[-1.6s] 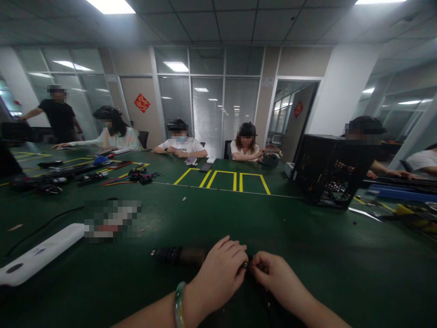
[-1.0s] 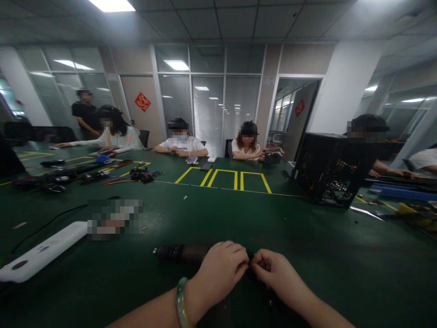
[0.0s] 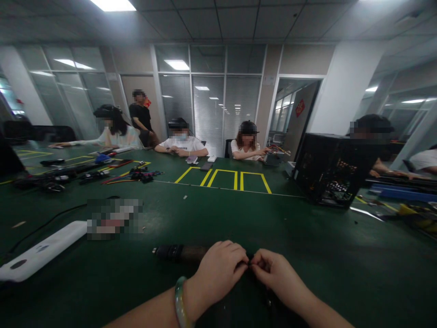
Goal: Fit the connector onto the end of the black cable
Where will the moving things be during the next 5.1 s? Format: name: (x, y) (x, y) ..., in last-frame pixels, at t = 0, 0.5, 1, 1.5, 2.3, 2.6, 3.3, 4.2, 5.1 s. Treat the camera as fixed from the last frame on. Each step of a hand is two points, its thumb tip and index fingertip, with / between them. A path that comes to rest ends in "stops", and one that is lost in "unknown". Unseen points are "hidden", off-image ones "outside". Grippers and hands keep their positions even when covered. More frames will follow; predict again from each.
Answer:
left hand: (245, 266)/(248, 265) (243, 266)/(247, 265) (244, 267)/(247, 261) (244, 267)/(247, 265) (242, 263)/(244, 264) (242, 263)/(243, 265) (242, 259)/(243, 259) stops
right hand: (254, 268)/(253, 270) (254, 268)/(253, 271) (254, 268)/(254, 271) (254, 267)/(253, 270) (250, 262)/(250, 264) stops

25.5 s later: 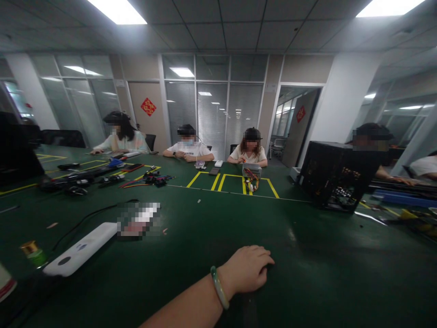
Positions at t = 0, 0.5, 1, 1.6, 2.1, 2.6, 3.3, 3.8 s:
black cylindrical electric screwdriver with cable: hidden hidden (275, 268) (234, 251) (235, 252) (232, 246) (235, 252) (232, 250)
left hand: (269, 272)/(277, 264) (270, 272)/(278, 264) (284, 276)/(287, 249) (263, 258)/(261, 239) (262, 262)/(264, 244) (262, 257)/(263, 246) (266, 264)/(268, 259) (261, 264)/(263, 260)

